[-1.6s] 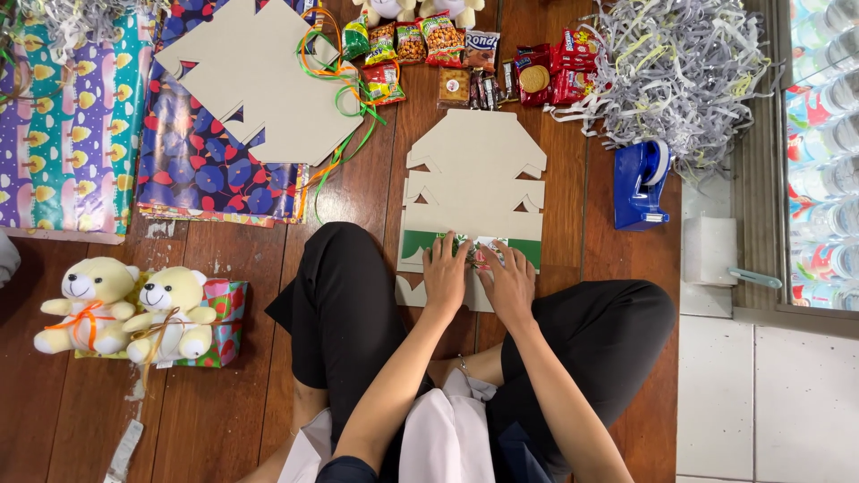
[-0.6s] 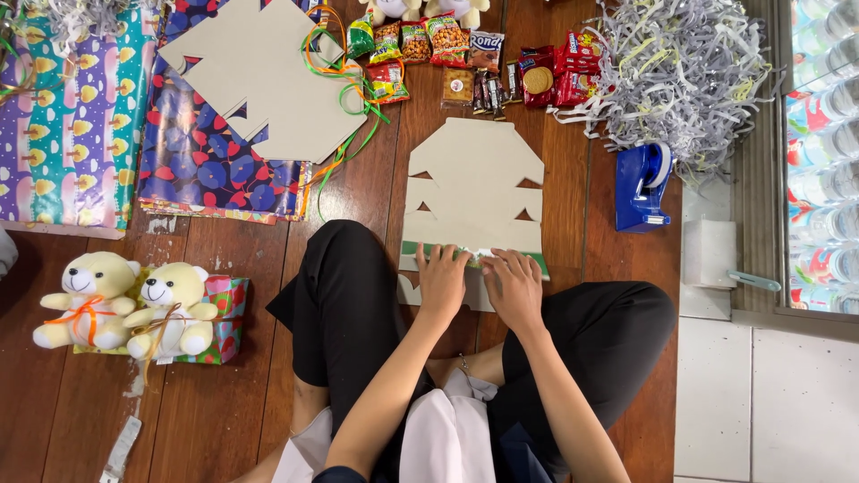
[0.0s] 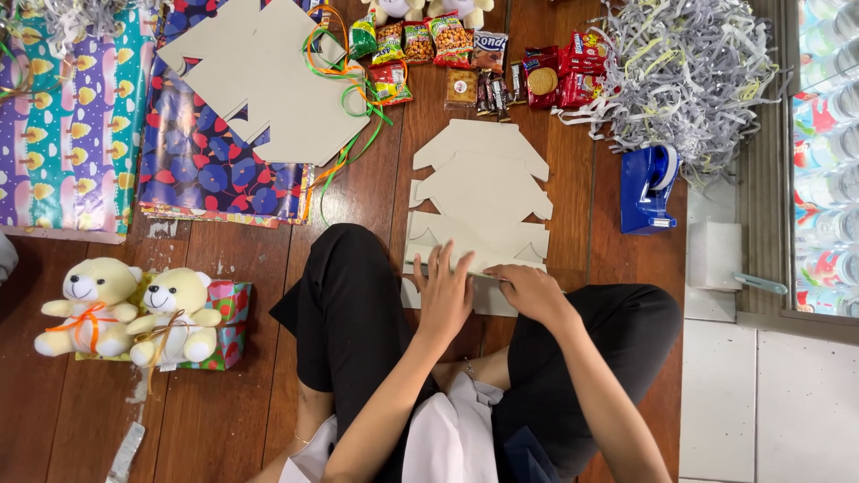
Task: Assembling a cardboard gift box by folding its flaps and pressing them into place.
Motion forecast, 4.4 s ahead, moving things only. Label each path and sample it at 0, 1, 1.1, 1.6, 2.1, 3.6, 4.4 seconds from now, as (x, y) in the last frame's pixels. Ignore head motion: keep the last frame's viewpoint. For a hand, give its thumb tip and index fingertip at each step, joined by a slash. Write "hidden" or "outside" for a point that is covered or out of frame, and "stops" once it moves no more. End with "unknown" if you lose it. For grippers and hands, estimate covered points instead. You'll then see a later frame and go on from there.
left hand: (468, 276)/(472, 256) (474, 256)/(478, 224) (474, 255)/(478, 225) (473, 262)/(474, 232) (477, 250)/(471, 225) (475, 249)/(466, 219) (487, 290)/(478, 256)
right hand: (505, 282)/(490, 273) (508, 209)/(502, 196) (506, 206)/(503, 194) (508, 212)/(499, 178) (489, 234)/(497, 203) (480, 238)/(493, 208) (494, 270)/(494, 242)

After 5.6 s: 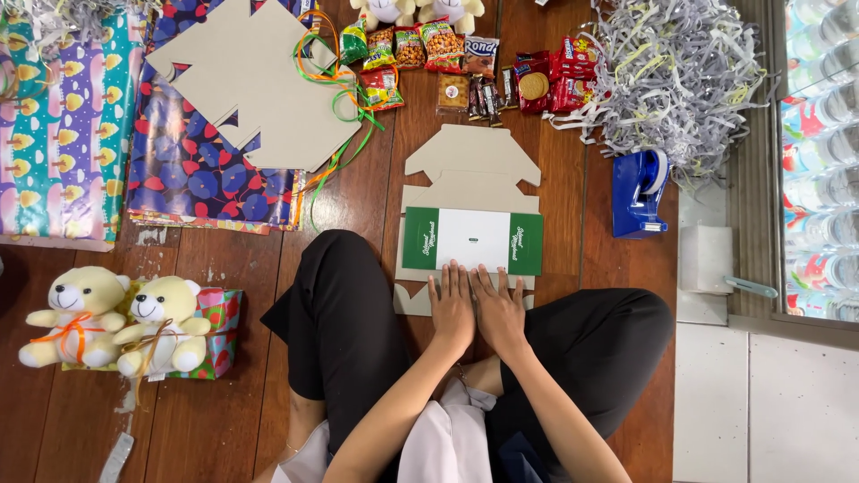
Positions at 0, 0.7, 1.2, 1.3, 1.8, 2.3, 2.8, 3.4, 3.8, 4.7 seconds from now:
left hand: (469, 300)/(463, 269) (447, 297)/(445, 264) (441, 303)/(443, 264) (441, 304)/(444, 264) (474, 301)/(476, 270) (482, 304)/(486, 275) (446, 290)/(427, 265) (474, 304)/(472, 275) (479, 307)/(480, 274) (466, 299)/(462, 262)
right hand: (477, 296)/(472, 271) (468, 294)/(459, 267) (498, 297)/(495, 273) (508, 298)/(508, 274) (502, 295)/(508, 274) stops

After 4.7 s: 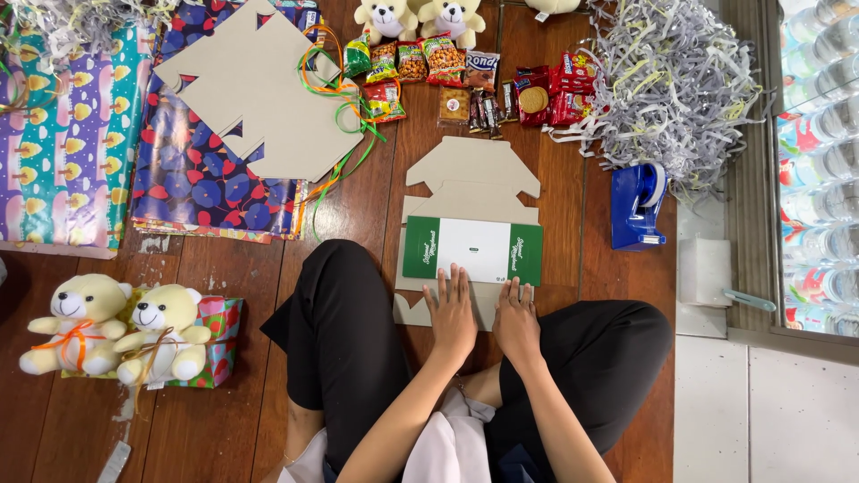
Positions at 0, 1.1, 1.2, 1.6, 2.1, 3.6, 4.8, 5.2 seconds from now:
left hand: (466, 308)/(461, 271) (456, 317)/(458, 280) (452, 320)/(459, 280) (452, 321)/(458, 279) (460, 306)/(462, 273) (459, 311)/(458, 279) (445, 299)/(436, 270) (445, 302)/(436, 272)
right hand: (500, 307)/(507, 284) (476, 306)/(474, 280) (475, 305)/(473, 279) (473, 302)/(467, 273) (472, 296)/(466, 273) (475, 303)/(463, 278) (488, 305)/(476, 277) (487, 300)/(482, 270)

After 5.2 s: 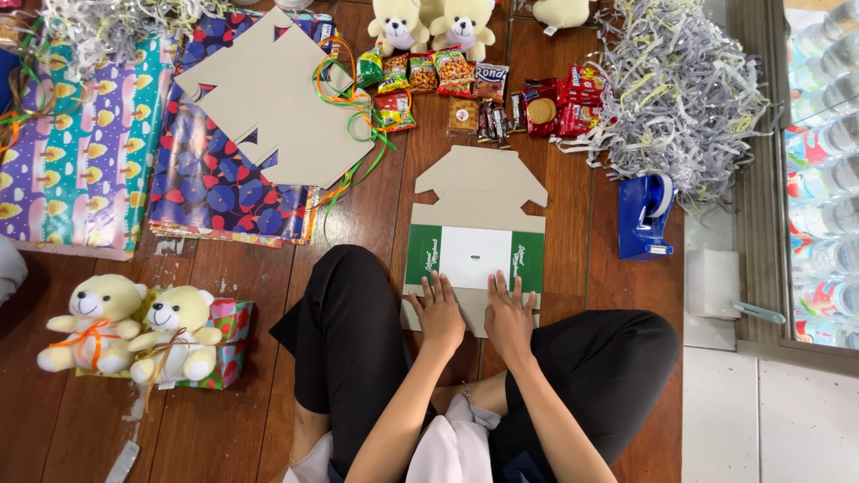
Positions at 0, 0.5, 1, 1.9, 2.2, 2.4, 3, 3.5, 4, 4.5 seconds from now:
right hand: (493, 307)/(489, 277) (489, 306)/(481, 280) (486, 304)/(477, 278) (483, 310)/(475, 284) (481, 310)/(472, 285) (479, 312)/(470, 288) (493, 305)/(487, 281) (496, 307)/(495, 280) (494, 309)/(494, 284) (483, 313)/(473, 288)

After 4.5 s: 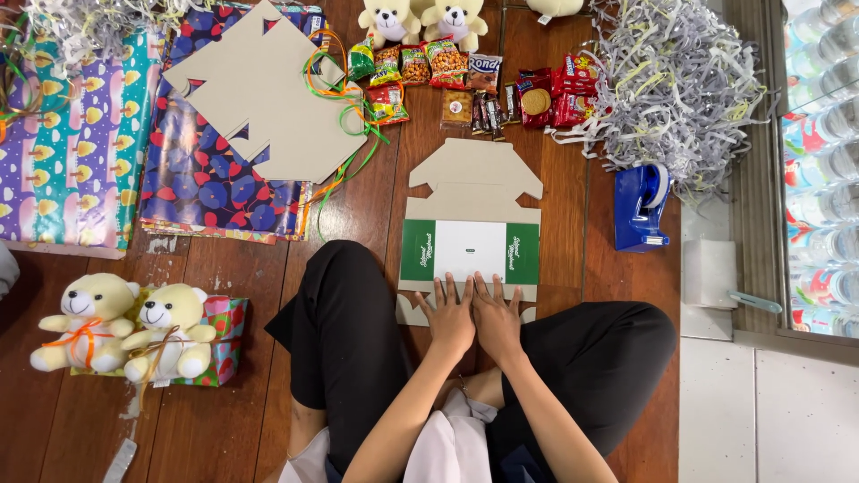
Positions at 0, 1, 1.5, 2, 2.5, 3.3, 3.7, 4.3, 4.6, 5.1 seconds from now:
cardboard box blank with green and white floral print: (470, 255) (471, 254) (470, 252) (470, 246) (464, 243) (466, 268) (467, 274) stops
left hand: (464, 316)/(470, 280) (471, 305)/(465, 281) (385, 272)/(367, 253) (478, 322)/(469, 282) (475, 323)/(467, 282) (480, 320)/(468, 281) (477, 316)/(468, 295) (471, 321)/(465, 301) (483, 342)/(473, 312) (474, 265)/(473, 243)
right hand: (478, 307)/(468, 283) (476, 241)/(479, 227) (470, 330)/(468, 311) (482, 227)/(487, 201) (483, 201)/(499, 168) (509, 261)/(489, 239) (494, 293)/(472, 267) (495, 297)/(472, 271) (491, 298)/(470, 272) (490, 307)/(476, 274)

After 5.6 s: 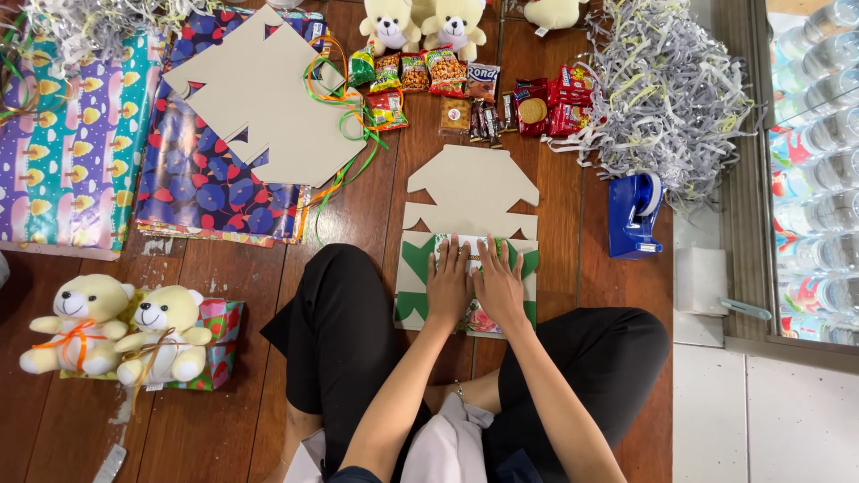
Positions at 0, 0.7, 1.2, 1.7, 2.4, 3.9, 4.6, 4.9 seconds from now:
left hand: (471, 273)/(469, 243) (459, 271)/(470, 243) (455, 267)/(469, 238) (459, 272)/(465, 234) (469, 274)/(464, 237) (460, 264)/(445, 238) (463, 265)/(452, 237) (470, 265)/(471, 239)
right hand: (475, 269)/(478, 241) (476, 265)/(475, 237) (471, 265)/(479, 237) (477, 263)/(495, 235) (472, 265)/(478, 238) (463, 264)/(491, 238) (468, 264)/(473, 237) (469, 267)/(476, 237)

